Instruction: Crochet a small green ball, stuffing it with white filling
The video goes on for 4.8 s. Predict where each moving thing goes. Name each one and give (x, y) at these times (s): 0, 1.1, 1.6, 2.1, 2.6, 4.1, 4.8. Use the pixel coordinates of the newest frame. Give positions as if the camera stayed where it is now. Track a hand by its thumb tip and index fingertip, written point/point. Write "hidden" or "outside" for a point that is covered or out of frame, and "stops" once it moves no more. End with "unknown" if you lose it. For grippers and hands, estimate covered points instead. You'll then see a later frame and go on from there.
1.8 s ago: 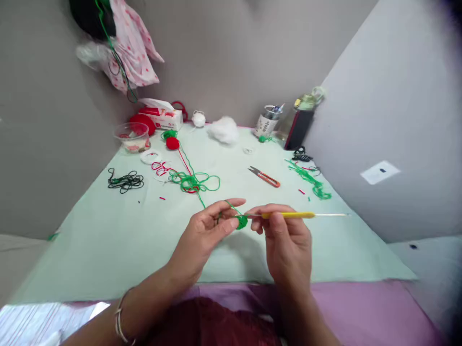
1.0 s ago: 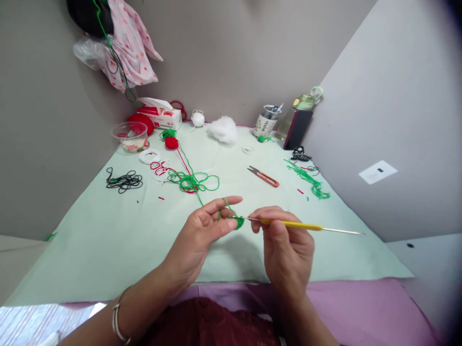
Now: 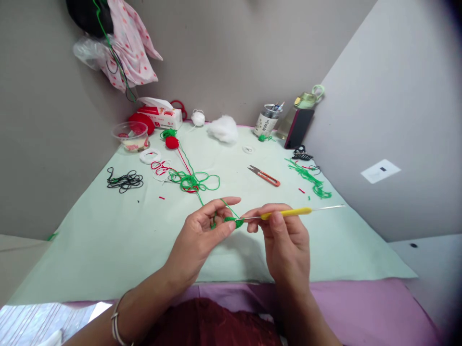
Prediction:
yellow-handled crochet hook: (287, 213) (290, 217) (291, 216) (302, 233) (294, 233) (287, 261) (263, 260)
green crochet piece: (236, 223) (238, 222) (236, 223) (235, 218) (237, 220) (233, 222) (229, 234)
right hand: (273, 211)/(257, 215) (273, 213)/(259, 214) (273, 215)/(258, 215) (274, 223)/(261, 220) (264, 222)/(256, 216) (253, 239)/(244, 228) (246, 230)/(240, 220)

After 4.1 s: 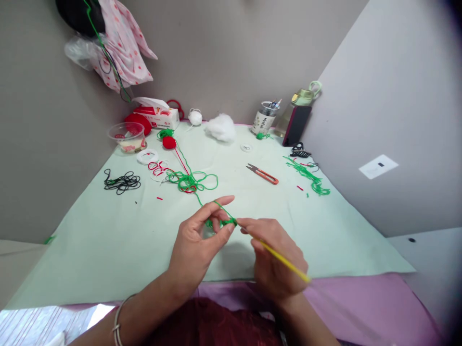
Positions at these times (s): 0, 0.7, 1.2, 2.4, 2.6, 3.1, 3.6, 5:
yellow-handled crochet hook: (283, 259) (259, 259) (282, 212) (289, 237) (279, 221) (286, 214) (286, 245) (290, 218)
green crochet piece: (230, 222) (225, 234) (235, 223) stops
left hand: (237, 223)/(235, 202) (240, 216)/(240, 198) (238, 218)/(239, 200) (236, 213)/(240, 203) (238, 216)/(239, 200) stops
right hand: (250, 238)/(240, 228) (243, 229)/(236, 220) (269, 209)/(253, 212) (259, 224)/(251, 216) (260, 216)/(249, 216) (270, 213)/(254, 216) (257, 228)/(245, 221) (268, 216)/(253, 216)

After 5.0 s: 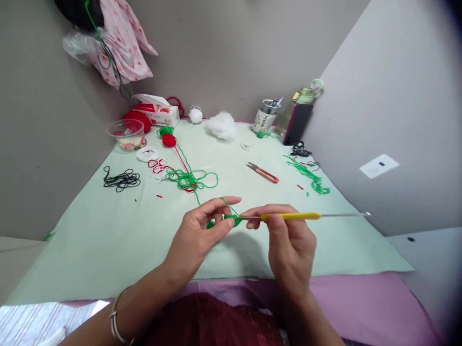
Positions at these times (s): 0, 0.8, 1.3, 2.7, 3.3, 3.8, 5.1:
yellow-handled crochet hook: (292, 216) (296, 235) (291, 221) (296, 234) (287, 207) (299, 235) (288, 217)
left hand: (237, 217)/(240, 201) (236, 219)/(238, 203) (242, 215)/(241, 195) (242, 208)/(242, 192) (242, 215)/(242, 195) (237, 218)/(238, 198) (240, 215)/(243, 199)
right hand: (270, 213)/(254, 214) (265, 225)/(253, 216) (273, 215)/(259, 216) (259, 217)/(251, 211) (273, 203)/(259, 211) (261, 227)/(249, 224) (261, 211)/(250, 211)

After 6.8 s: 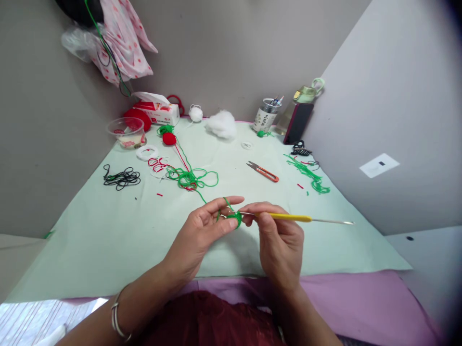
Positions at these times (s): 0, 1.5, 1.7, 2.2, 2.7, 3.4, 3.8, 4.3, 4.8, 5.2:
yellow-handled crochet hook: (286, 217) (266, 265) (305, 231) (286, 240) (284, 207) (300, 226) (264, 259) (286, 210) (267, 268) (283, 243)
left hand: (243, 217)/(246, 200) (241, 218)/(237, 195) (239, 213)/(242, 198) (241, 211)/(245, 199) (240, 217)/(242, 198) (238, 212)/(239, 193) (243, 215)/(245, 199) (239, 217)/(241, 200) (240, 213)/(235, 195) (239, 218)/(234, 195)
right hand: (259, 211)/(247, 211) (243, 231)/(232, 224) (265, 219)/(252, 215) (254, 222)/(246, 214) (268, 205)/(255, 211) (267, 217)/(253, 215) (245, 225)/(238, 216) (265, 209)/(252, 212) (244, 230)/(234, 224) (248, 227)/(237, 221)

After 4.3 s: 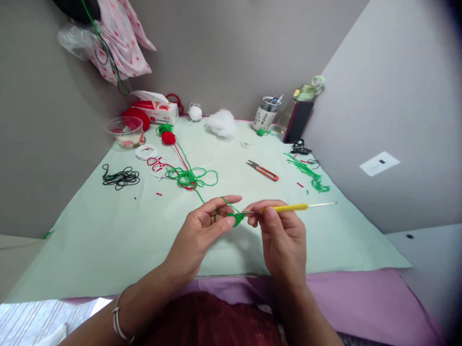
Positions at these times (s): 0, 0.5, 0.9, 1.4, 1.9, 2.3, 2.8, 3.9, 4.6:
yellow-handled crochet hook: (286, 209) (267, 267) (283, 242) (287, 221) (290, 217) (287, 209) (306, 227) (290, 214) (286, 230)
right hand: (265, 208)/(252, 210) (244, 229)/(234, 223) (248, 226)/(236, 220) (257, 213)/(247, 212) (263, 212)/(252, 213) (269, 208)/(255, 212) (270, 217)/(257, 216) (267, 212)/(253, 212) (249, 220)/(241, 215)

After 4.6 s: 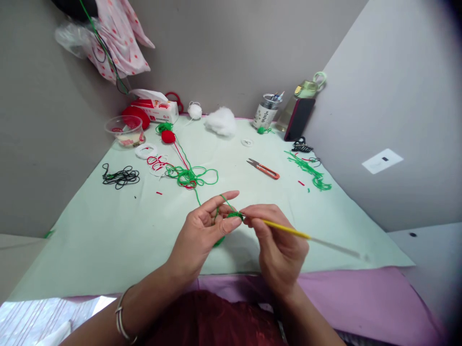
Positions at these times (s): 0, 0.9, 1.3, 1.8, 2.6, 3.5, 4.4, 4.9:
yellow-handled crochet hook: (285, 229) (293, 225) (292, 218) (298, 226) (266, 270) (297, 229) (288, 211) (257, 262)
left hand: (244, 217)/(240, 192) (237, 218)/(237, 197) (237, 212)/(238, 192) (238, 211)/(239, 196) (237, 213)/(232, 189) (232, 211)/(237, 195) (238, 216)/(241, 196) (240, 218)/(235, 192)
right hand: (248, 219)/(240, 214) (257, 218)/(244, 215) (264, 211)/(251, 213) (263, 215)/(253, 214) (242, 230)/(232, 224) (265, 218)/(254, 217) (261, 207)/(249, 208) (238, 228)/(229, 220)

